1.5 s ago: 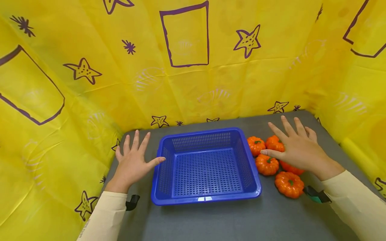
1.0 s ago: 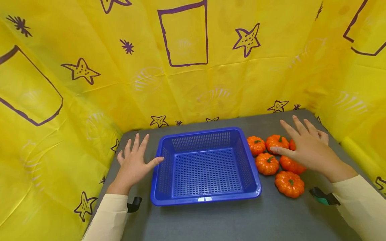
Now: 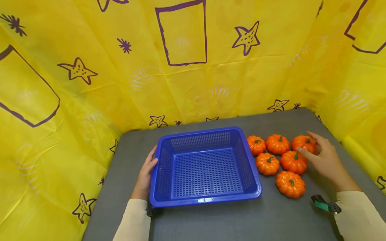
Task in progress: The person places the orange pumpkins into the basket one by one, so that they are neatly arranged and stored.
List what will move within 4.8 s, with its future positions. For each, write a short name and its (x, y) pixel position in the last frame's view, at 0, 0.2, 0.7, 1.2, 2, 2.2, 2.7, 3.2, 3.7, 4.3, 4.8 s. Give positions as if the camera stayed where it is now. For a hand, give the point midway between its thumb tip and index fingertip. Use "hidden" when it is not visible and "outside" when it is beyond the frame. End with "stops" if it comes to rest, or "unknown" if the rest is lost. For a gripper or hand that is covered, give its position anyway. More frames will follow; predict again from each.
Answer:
small orange pumpkin: (304, 145) (302, 145) (302, 145) (302, 145) (302, 137) (300, 135) (291, 130) (277, 128) (261, 131) (245, 135) (232, 140)
left hand: (153, 153) (155, 155) (158, 160) (158, 160) (158, 161) (157, 160) stops
right hand: (304, 140) (305, 139) (304, 140) (302, 140) (303, 133) (300, 131) (292, 128) (277, 126) (261, 130) (244, 134) (231, 139)

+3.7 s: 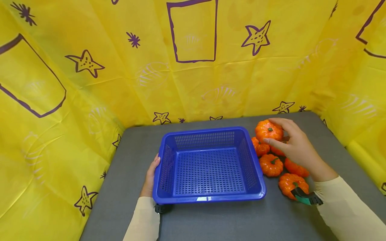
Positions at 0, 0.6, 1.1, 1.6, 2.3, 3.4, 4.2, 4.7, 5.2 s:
small orange pumpkin: (269, 132) (253, 135) (240, 140) (227, 142) (208, 141) (189, 140) (182, 142) (185, 149) (185, 156)
right hand: (267, 131) (250, 135) (237, 138) (223, 142) (204, 141) (184, 138) (178, 139) (180, 146) (180, 153)

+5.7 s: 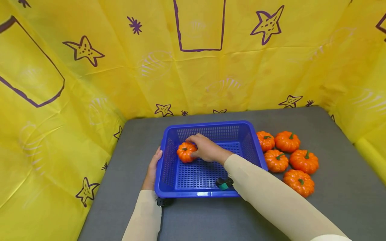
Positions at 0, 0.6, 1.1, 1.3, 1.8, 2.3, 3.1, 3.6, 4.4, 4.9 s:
right hand: (185, 149) (185, 148) (186, 144) (186, 142) (187, 137) (190, 133) (202, 131) (216, 128) (234, 128) (252, 127)

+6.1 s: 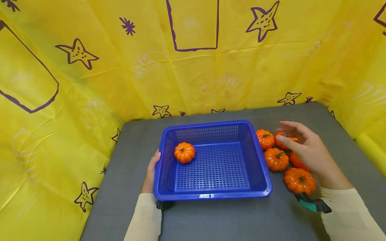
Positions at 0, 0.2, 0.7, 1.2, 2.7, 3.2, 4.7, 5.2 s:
small orange pumpkin: (302, 160) (302, 160) (302, 160) (302, 160) (304, 159) (306, 157) (300, 149) (290, 148)
right hand: (278, 130) (284, 131) (299, 133) (308, 133) (305, 149) (307, 149) (301, 139) (292, 138)

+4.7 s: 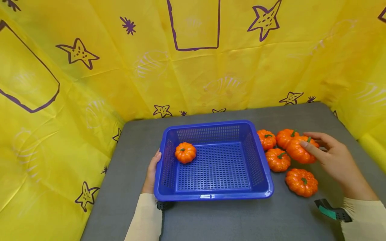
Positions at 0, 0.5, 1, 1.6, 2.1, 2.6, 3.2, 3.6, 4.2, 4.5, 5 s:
small orange pumpkin: (302, 149) (292, 149) (275, 148) (258, 153) (247, 152) (233, 154) (217, 161) (210, 163) (198, 169) (192, 172) (188, 177)
right hand: (303, 140) (294, 139) (274, 138) (254, 143) (243, 143) (228, 146) (209, 153) (200, 157) (188, 163) (182, 167) (177, 172)

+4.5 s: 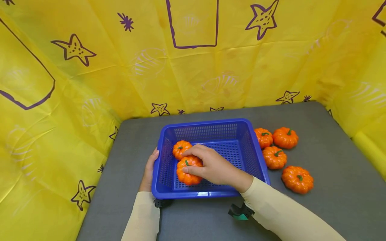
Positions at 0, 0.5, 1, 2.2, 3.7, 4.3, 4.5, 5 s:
small orange pumpkin: (190, 170) (186, 175) (185, 178) stops
right hand: (180, 165) (175, 170) (175, 173) (176, 175) (183, 165) (195, 158) (199, 156) (216, 147)

